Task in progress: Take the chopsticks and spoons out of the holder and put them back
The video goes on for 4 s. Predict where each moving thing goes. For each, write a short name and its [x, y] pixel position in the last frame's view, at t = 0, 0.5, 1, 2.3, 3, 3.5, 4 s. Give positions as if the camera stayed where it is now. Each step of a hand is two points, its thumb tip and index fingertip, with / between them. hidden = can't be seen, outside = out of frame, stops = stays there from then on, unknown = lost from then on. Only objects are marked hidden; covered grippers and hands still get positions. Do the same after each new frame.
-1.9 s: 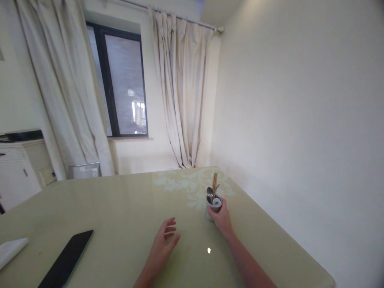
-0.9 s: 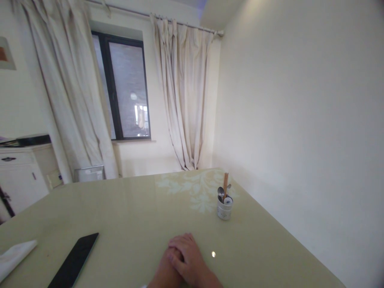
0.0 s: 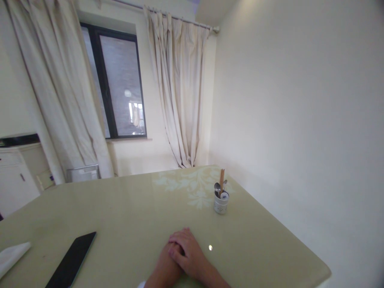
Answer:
gray utensil holder: [221, 203] [221, 203] hidden [177, 226] stops
white ceramic spoon: [224, 196] [224, 196] hidden [180, 220] stops
metal spoon: [225, 183] [225, 183] hidden [176, 202] stops
metal spoon: [217, 189] [217, 189] hidden [168, 216] [171, 212] stops
left hand: [185, 253]/[194, 235] [190, 250]/[192, 234] [186, 240]/[185, 226] [164, 179]/[166, 187] [153, 205]/[155, 206] [153, 219]/[156, 213] [160, 216]/[154, 208]
right hand: [169, 251]/[168, 244] [208, 206]/[227, 201] unknown

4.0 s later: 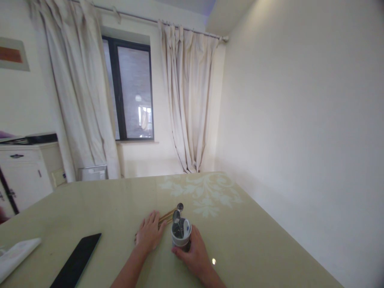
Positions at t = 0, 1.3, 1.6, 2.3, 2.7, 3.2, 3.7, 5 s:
metal spoon: [180, 208] [180, 207] [181, 204] [183, 198] [185, 192] [167, 205] [151, 212] [157, 207]
metal spoon: [177, 219] [178, 218] [178, 216] [179, 211] [179, 211] [180, 208] [181, 206] [147, 205]
left hand: [165, 221]/[158, 212] [160, 232]/[151, 223] [161, 232]/[155, 219] [160, 231]/[157, 224] [156, 224]/[156, 215] [154, 226]/[157, 224] [139, 226]/[140, 228] [131, 227]/[134, 226]

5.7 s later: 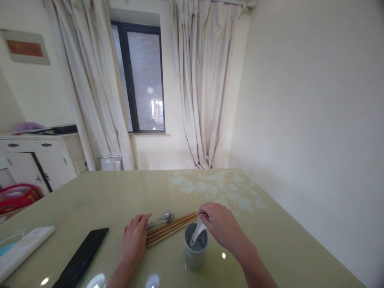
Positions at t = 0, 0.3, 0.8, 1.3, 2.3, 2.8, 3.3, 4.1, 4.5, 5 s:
gray utensil holder: [196, 246] [196, 246] [196, 246] [196, 246] [196, 246] [196, 247] [196, 241] [197, 243] [195, 233] [204, 230]
white ceramic spoon: [198, 230] [184, 217] [158, 212] [151, 214] [157, 215] stops
left hand: [144, 222]/[151, 216] [165, 232]/[169, 220] [145, 223]/[152, 217] [142, 220]/[145, 222] [141, 226]/[151, 217] [157, 225]/[165, 220] [175, 244]/[181, 251] [171, 233]/[174, 229] [168, 232]/[171, 225] [167, 231]/[171, 227]
right hand: [204, 215]/[199, 219] [194, 210]/[188, 211] [181, 215]/[181, 211] [180, 217]/[179, 215] [193, 206]/[192, 199] [201, 256]/[204, 221] [189, 264]/[196, 223] [191, 257]/[196, 228] [189, 246]/[194, 222] [197, 240]/[202, 223]

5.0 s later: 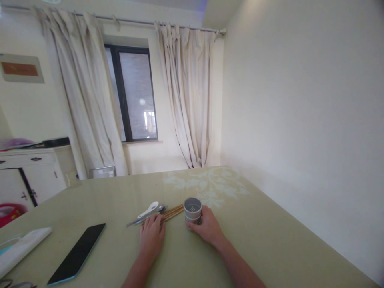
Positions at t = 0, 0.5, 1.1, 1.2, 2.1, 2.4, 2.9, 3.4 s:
gray utensil holder: [193, 212] [201, 210] [182, 234] [183, 231] stops
wooden chopstick: hidden hidden [178, 208] [178, 207] [215, 195] [192, 209] [191, 210] [189, 210]
left hand: [161, 222]/[165, 219] [160, 222]/[163, 222] [165, 220]/[168, 220] [165, 219]/[170, 218] [173, 229]/[180, 226] [164, 222]/[171, 219] [158, 224]/[163, 218] [161, 223]/[164, 223]
right hand: [189, 225]/[193, 211] [195, 223]/[200, 206] [181, 255]/[179, 221] [187, 235]/[181, 219] [220, 192]/[216, 193] [191, 207]/[191, 214] [190, 208]/[190, 217] [188, 210]/[188, 215]

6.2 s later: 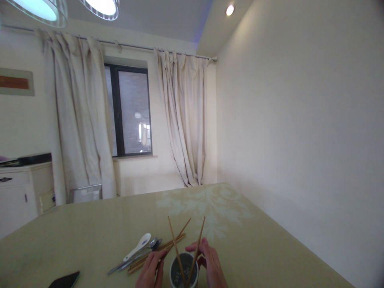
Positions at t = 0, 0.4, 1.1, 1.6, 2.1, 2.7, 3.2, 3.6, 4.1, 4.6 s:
wooden chopstick: [179, 235] [192, 247] [229, 236] [188, 258] stops
wooden chopstick: hidden hidden hidden [170, 241] [191, 244] [204, 243] [192, 249] stops
wooden chopstick: hidden hidden hidden hidden hidden [161, 264] [185, 246] [211, 230] [206, 239] [194, 247]
wooden chopstick: hidden hidden hidden hidden [160, 254] [160, 254] [160, 254] [160, 254] [160, 254] [181, 243]
left hand: [163, 259]/[168, 252] [175, 267]/[181, 265] [152, 265]/[156, 258] [154, 258]/[158, 257] [169, 264]/[176, 261] [154, 265]/[155, 267] [168, 263]/[175, 261] [156, 262]/[162, 255] [147, 265]/[147, 264] [163, 259]/[166, 263]
right hand: [204, 240]/[189, 251] [185, 250]/[184, 251] [233, 222]/[230, 225] [204, 233]/[198, 245] [194, 238]/[192, 244] [208, 233]/[204, 232] [192, 243]/[190, 249] [211, 227]/[208, 230] [209, 233]/[205, 231] [202, 236]/[197, 249]

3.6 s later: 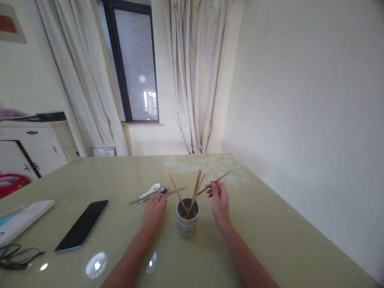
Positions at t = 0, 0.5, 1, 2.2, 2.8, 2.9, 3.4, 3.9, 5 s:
metal spoon: [153, 194] [153, 194] [153, 194] [153, 194] [153, 194] [153, 194] [153, 194] [162, 196] [180, 193]
metal spoon: [155, 192] [155, 192] [155, 192] [155, 192] [160, 196] [160, 197] [183, 198] [228, 188] [191, 197]
wooden chopstick: [212, 185] [208, 190] [197, 194] stops
wooden chopstick: [169, 193] [169, 193] [186, 190] [210, 188] [201, 200] stops
left hand: [165, 201]/[169, 198] [158, 203]/[158, 202] [170, 200]/[173, 203] [149, 199]/[152, 193] [149, 199]/[152, 200] [149, 199]/[152, 200] [173, 202]/[179, 203] [158, 198]/[162, 194] [173, 200]/[175, 202]
right hand: [213, 183]/[210, 185] [211, 186]/[208, 184] [204, 188]/[199, 196] [214, 185]/[209, 182] [204, 188]/[199, 193] [201, 190]/[197, 196] [191, 196]/[188, 198] [238, 179]/[236, 181] [203, 188]/[201, 195]

